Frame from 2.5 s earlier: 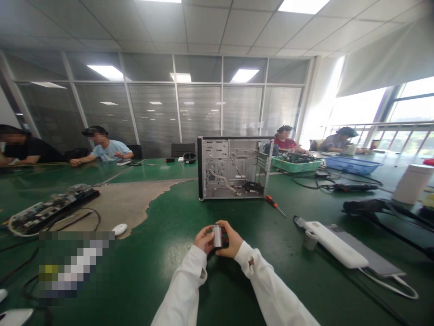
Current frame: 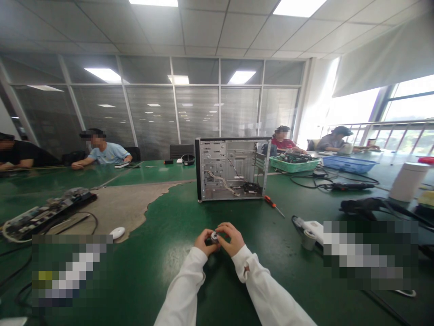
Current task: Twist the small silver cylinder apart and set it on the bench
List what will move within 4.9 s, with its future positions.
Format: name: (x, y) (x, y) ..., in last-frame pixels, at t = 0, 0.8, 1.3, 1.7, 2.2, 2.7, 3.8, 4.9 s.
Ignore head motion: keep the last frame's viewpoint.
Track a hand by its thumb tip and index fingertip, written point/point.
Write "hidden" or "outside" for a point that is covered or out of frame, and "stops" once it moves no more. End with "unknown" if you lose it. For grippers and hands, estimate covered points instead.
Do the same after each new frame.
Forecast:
small silver cylinder: (214, 237) (206, 234) (206, 233) (207, 233) (208, 235) (211, 237) (228, 243) (311, 263)
left hand: (220, 246)/(215, 236) (211, 239)/(207, 229) (209, 242)/(208, 228) (212, 241)/(208, 227) (213, 242)/(210, 228) (213, 245)/(212, 230) (224, 251)/(224, 242) (241, 260)/(245, 258)
right hand: (221, 238)/(216, 232) (226, 237)/(225, 237) (230, 242)/(227, 235) (232, 245)/(228, 235) (232, 248)/(222, 233) (230, 246)/(222, 238) (238, 242)/(233, 237) (305, 267)/(308, 253)

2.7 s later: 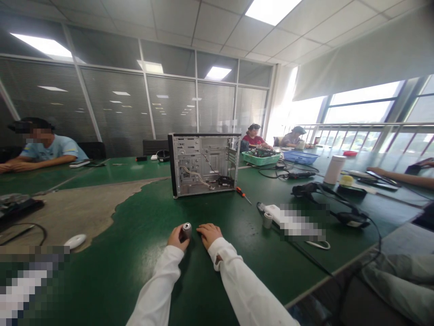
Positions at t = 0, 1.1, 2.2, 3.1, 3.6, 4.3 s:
small silver cylinder: (185, 232) (201, 235) (267, 240) (292, 238) (292, 238) (297, 238)
left hand: (187, 239)/(186, 225) (197, 242)/(197, 234) (212, 248)/(216, 245) (199, 240)/(202, 234) stops
right hand: (203, 237)/(195, 231) (211, 233)/(206, 229) (263, 244)/(265, 232) (206, 238)/(201, 231) (224, 240)/(218, 243) (295, 231)/(292, 231)

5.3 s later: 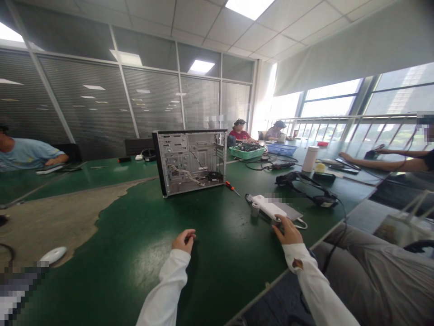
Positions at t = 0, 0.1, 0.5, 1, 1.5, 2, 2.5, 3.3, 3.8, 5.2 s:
small silver cylinder: (255, 209) (255, 209) (254, 208) (217, 217) (172, 228) (175, 235) (171, 236) (175, 227) (174, 231) (171, 231)
left hand: (191, 237)/(194, 231) (191, 237)/(194, 231) (190, 239)/(194, 232) (181, 235)/(180, 226) (175, 235)/(170, 224) (177, 235)/(174, 226) (169, 228)/(175, 229) (171, 225)/(178, 224) (175, 230)/(175, 226) (175, 237)/(173, 227)
right hand: (277, 224)/(276, 215) (277, 223)/(278, 213) (254, 213)/(252, 203) (198, 229)/(188, 218) (180, 240)/(171, 224) (178, 247)/(173, 224) (175, 250)/(175, 226) (178, 230)/(177, 230) (176, 233)/(178, 231) (181, 241)/(176, 219)

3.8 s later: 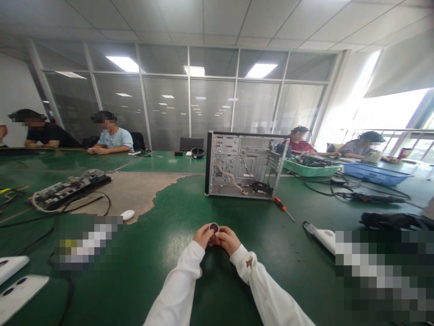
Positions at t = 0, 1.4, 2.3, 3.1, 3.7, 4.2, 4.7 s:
small silver cylinder: (214, 230) (212, 229) (213, 235) (210, 230) (210, 230) (215, 239) (263, 238)
left hand: (214, 229)/(215, 225) (214, 236)/(213, 225) (219, 246)/(216, 232) (212, 239)/(210, 226) (212, 240)/(210, 226) (219, 246)/(218, 236) (218, 242)/(219, 231)
right hand: (216, 233)/(217, 231) (220, 244)/(219, 219) (219, 232)/(217, 231) (239, 235)/(235, 230) (246, 235)/(239, 230) (221, 244)/(216, 228) (263, 241)/(258, 230)

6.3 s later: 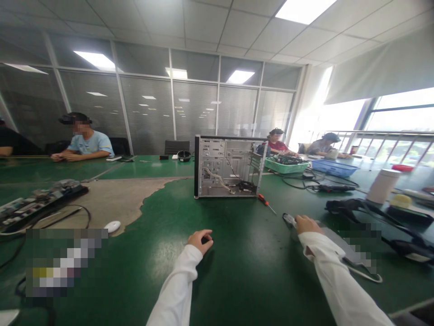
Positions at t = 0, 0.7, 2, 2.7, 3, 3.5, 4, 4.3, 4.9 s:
small silver cylinder: hidden hidden hidden hidden hidden (356, 280) (294, 267) (229, 239) (211, 231)
small silver cylinder: (298, 228) (296, 231) (317, 250) (327, 261) (334, 269) (341, 275) stops
right hand: (300, 223)/(296, 223) (299, 223)/(297, 224) (315, 248)/(311, 238) (324, 255)/(318, 244) (334, 264)/(327, 251) (351, 280)/(354, 257) (291, 269)/(290, 244) (227, 247)/(224, 223) (220, 243)/(220, 220)

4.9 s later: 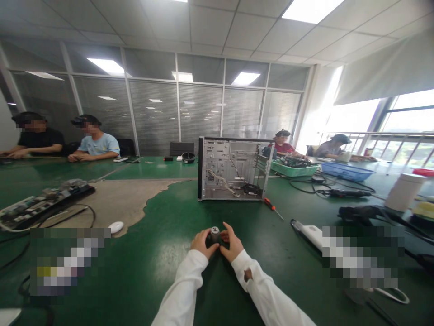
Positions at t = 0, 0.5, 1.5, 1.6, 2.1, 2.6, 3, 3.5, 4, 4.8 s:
small silver cylinder: (214, 235) (214, 236) (213, 236) (214, 236) (213, 235) (214, 240) (215, 237) (210, 233) (205, 231) (213, 233)
left hand: (216, 245)/(212, 230) (215, 241)/(214, 230) (216, 239)/(210, 226) (217, 238)/(210, 226) (210, 229)/(208, 226) (211, 231)/(215, 237) (210, 230)/(220, 240) (201, 226)/(218, 236) (195, 226)/(212, 233) (212, 230)/(218, 236)
right hand: (224, 249)/(223, 224) (227, 243)/(226, 225) (226, 244)/(223, 228) (225, 246)/(222, 227) (217, 248)/(218, 229) (221, 249)/(215, 234) (221, 246)/(217, 233) (222, 240)/(222, 226) (221, 240)/(221, 228) (220, 248)/(217, 229)

